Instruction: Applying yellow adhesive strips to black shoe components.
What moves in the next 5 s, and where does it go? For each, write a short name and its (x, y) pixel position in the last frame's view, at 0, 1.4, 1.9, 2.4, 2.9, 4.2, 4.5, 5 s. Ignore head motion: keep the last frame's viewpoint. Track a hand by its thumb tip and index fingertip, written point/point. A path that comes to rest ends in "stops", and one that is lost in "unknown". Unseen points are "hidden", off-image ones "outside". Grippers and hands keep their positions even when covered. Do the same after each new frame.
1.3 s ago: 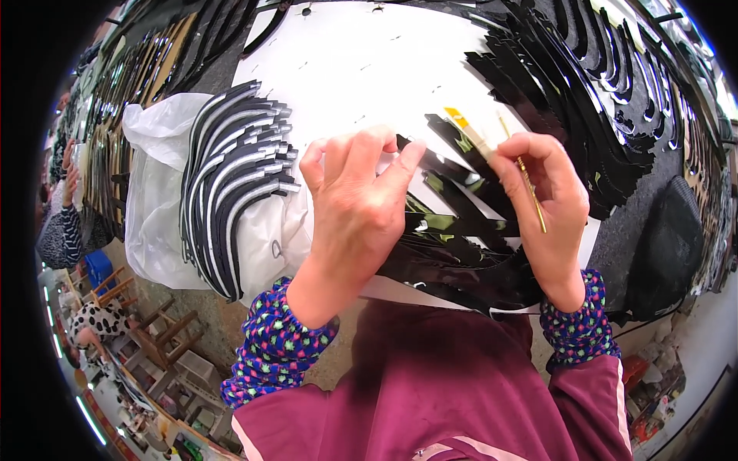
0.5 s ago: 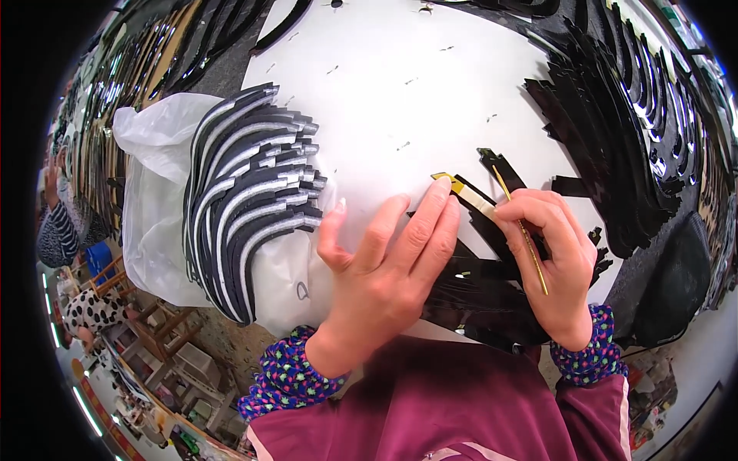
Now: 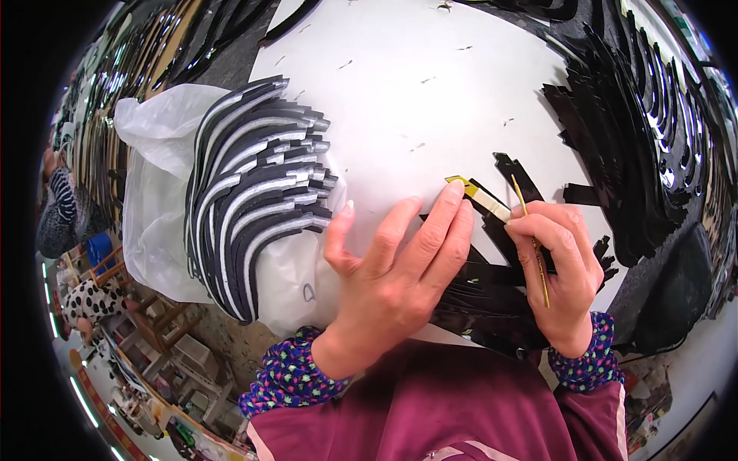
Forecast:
yellow template strip with tape wrap: (487, 202) (491, 208) (491, 205) (494, 204) (496, 207) (484, 194) (494, 203) (506, 174)
thin gold marking pen: (532, 240) (526, 250) (528, 251) (532, 249) (547, 244) (546, 205) (533, 224) (539, 221)
glossy black shoe strip: (503, 234) (504, 240) (505, 237) (507, 237) (515, 243) (517, 243) (514, 244) (499, 210)
glossy black shoe strip: (521, 182) (521, 182) (521, 182) (521, 182) (521, 182) (521, 182) (521, 182) (533, 169)
left hand: (427, 242)/(456, 207) (425, 238)/(466, 202) (422, 237)/(467, 202) (421, 239)/(472, 201) (424, 235)/(475, 201) (424, 241)/(475, 206) (423, 237)/(475, 202) (441, 267)/(486, 233)
right hand: (511, 231)/(519, 215) (520, 243)/(517, 231) (519, 240)/(517, 229) (523, 243)/(519, 226) (532, 231)/(530, 217) (515, 195)/(501, 189) (520, 222)/(523, 209) (528, 206)/(533, 193)

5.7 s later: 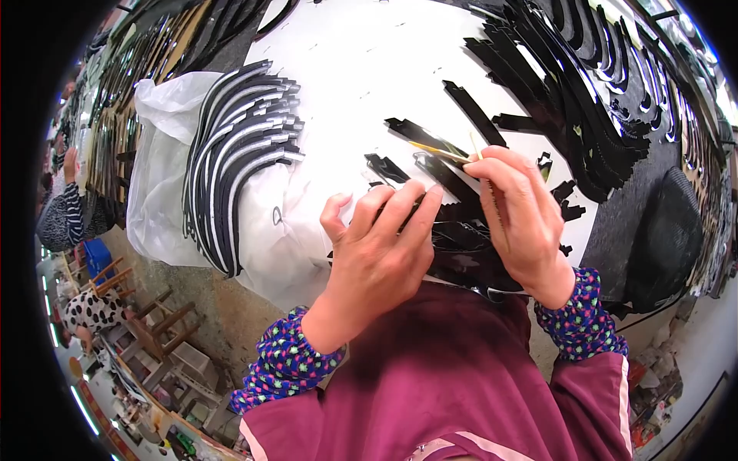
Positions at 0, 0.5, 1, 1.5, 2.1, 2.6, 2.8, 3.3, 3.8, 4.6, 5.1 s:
yellow template strip with tape wrap: (444, 153) (438, 168) (442, 167) (442, 175) (447, 180) stops
thin gold marking pen: (488, 184) (474, 208) (475, 204) (469, 212) (472, 215) stops
glossy black shoe strip: (453, 184) (446, 192) (448, 187) (451, 199) stops
left hand: (415, 229)/(435, 190) (417, 211)/(439, 181) (415, 216)/(434, 182) (417, 217)/(431, 186) (418, 221)/(431, 190) (421, 220)/(435, 184) (419, 221)/(435, 182) (418, 221)/(435, 182) (418, 220)/(436, 183) (418, 221)/(431, 181) (419, 219)/(424, 176)
right hand: (479, 179)/(474, 159) (471, 208)/(462, 188) (474, 213)/(465, 188) (470, 226)/(458, 202) (474, 227)/(463, 206) (474, 228)/(463, 206) (475, 227)/(464, 205) (474, 227)/(464, 205) (475, 229)/(464, 205) (471, 232)/(465, 207) (469, 235)/(464, 209)

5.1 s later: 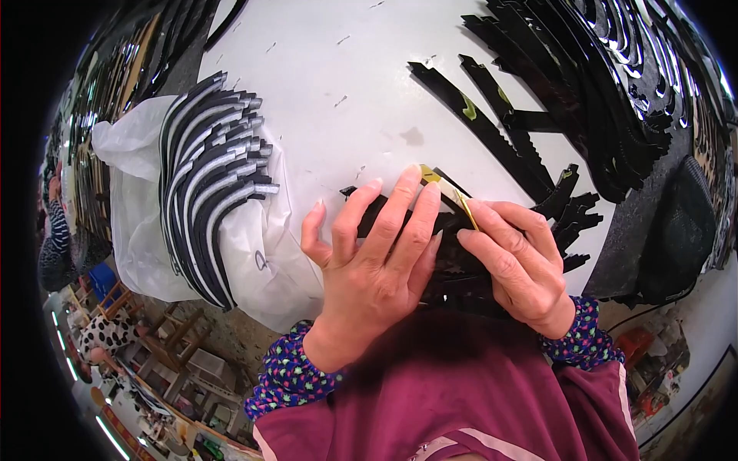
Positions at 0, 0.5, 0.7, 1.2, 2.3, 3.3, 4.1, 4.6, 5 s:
yellow template strip with tape wrap: (453, 192) (454, 193) (455, 193) (458, 191) (450, 174) (485, 145) (470, 187) (449, 189) (411, 217)
thin gold marking pen: (479, 232) (477, 235) (478, 234) (481, 230) (505, 185) (517, 180) (523, 207) (498, 212) (447, 222)
glossy black shoe strip: (460, 218) (459, 218) (460, 219) (464, 217) (469, 223) (480, 156) (458, 147) stops
glossy black shoe strip: hidden hidden hidden (383, 208) (383, 208) (450, 215) (440, 228) (425, 218) (390, 231)
left hand: (423, 235)/(425, 188) (423, 234)/(431, 190) (424, 235)/(433, 193) (424, 233)/(438, 194) (432, 231)/(444, 195) (419, 228)/(405, 199) (384, 212)/(390, 171) (396, 251)/(396, 218) (403, 260)/(403, 226)
right hand: (479, 247)/(474, 224) (477, 249)/(473, 229) (478, 248)/(475, 230) (484, 244)/(477, 225) (462, 170)/(458, 166) (489, 167)/(495, 153) (492, 198)/(499, 188) (468, 196)/(475, 186) (428, 224)/(423, 202)

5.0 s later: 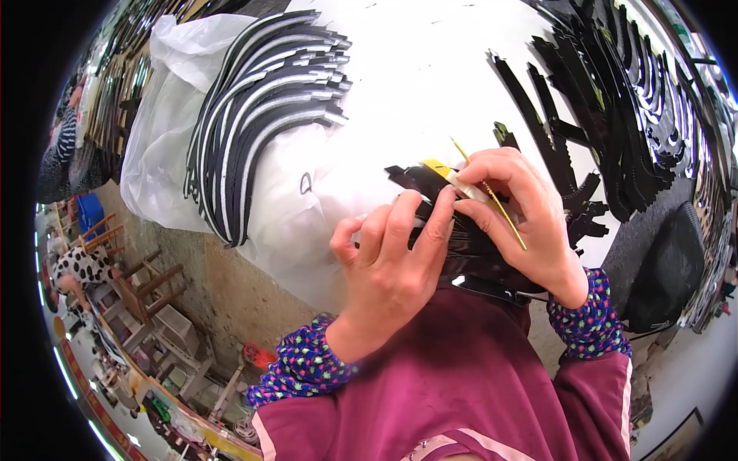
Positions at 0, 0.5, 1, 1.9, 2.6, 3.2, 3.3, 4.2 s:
yellow template strip with tape wrap: (459, 182) (494, 148) (455, 154) (449, 155) (451, 157) (448, 156) (450, 157) (461, 163)
thin gold marking pen: (490, 194) (533, 174) (496, 171) (487, 177) (486, 177) (485, 176) (487, 178) (510, 199)
glossy black shoe strip: (439, 189) (481, 171) (453, 162) (449, 165) (451, 166) (449, 166) (450, 167) (472, 173)
left hand: (432, 230)/(445, 193) (446, 205)/(457, 162) (439, 221)/(438, 177) unknown
right hand: (470, 194)/(475, 169) (500, 172)/(510, 150) (468, 169)/(473, 147) (465, 174)/(465, 149) (463, 174)/(464, 150) (464, 173)/(461, 150) (468, 174)/(465, 151) (495, 191)/(493, 177)

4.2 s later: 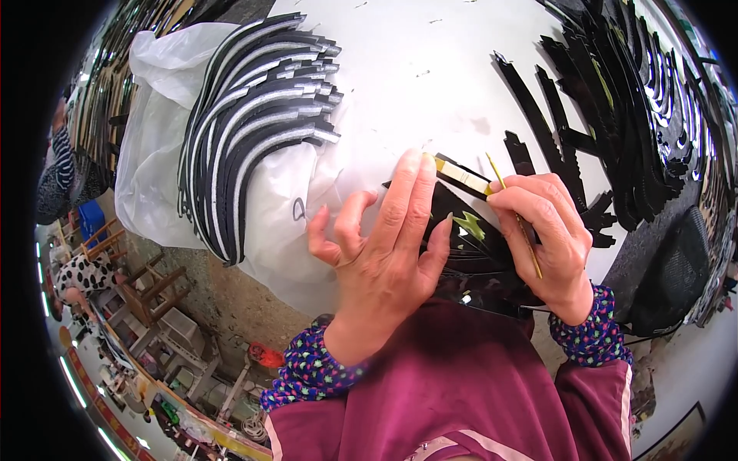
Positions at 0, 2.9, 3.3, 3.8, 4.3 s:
yellow template strip with tape wrap: (464, 176) (468, 179) (463, 172) (455, 163) (450, 161)
thin gold marking pen: (515, 216) (520, 210) (512, 147) (509, 162) (500, 169)
glossy black shoe strip: (476, 190) (482, 191) (491, 201) (471, 184) (469, 191)
left hand: (436, 219)/(424, 170) (435, 219)/(442, 179) stops
right hand: (500, 205)/(498, 193) (503, 200)/(502, 186) (484, 142)/(471, 141) (467, 157)/(461, 153) (459, 161)/(454, 154)

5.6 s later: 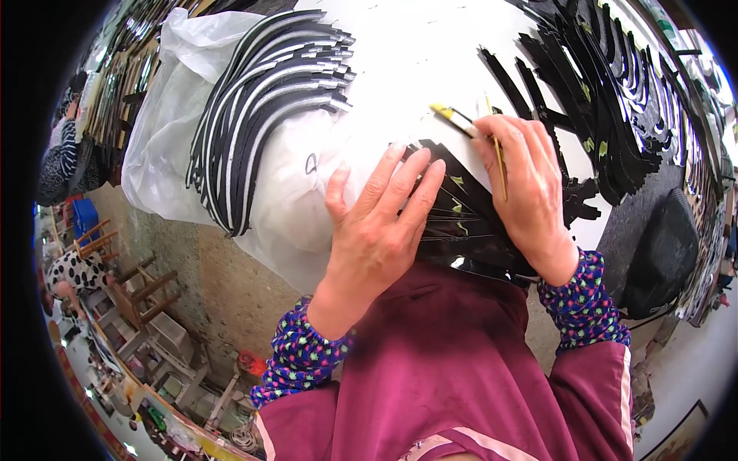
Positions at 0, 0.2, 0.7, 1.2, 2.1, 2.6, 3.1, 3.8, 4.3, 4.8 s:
yellow template strip with tape wrap: (459, 120) (477, 105) (459, 118) (454, 168) (452, 170) stops
thin gold marking pen: (497, 148) (509, 136) (495, 145) (482, 203) (481, 206) (482, 204) (482, 203) (481, 204) (481, 210) (482, 215)
glossy black shoe strip: (467, 131) (477, 116) (493, 124) stops
glossy black shoe strip: (467, 184) (467, 184) (463, 182) (455, 180) stops
right hand: (486, 141)/(485, 119) (496, 129)/(496, 109) (485, 136)/(483, 118) (478, 195)/(467, 179) (474, 207)/(462, 183) stops

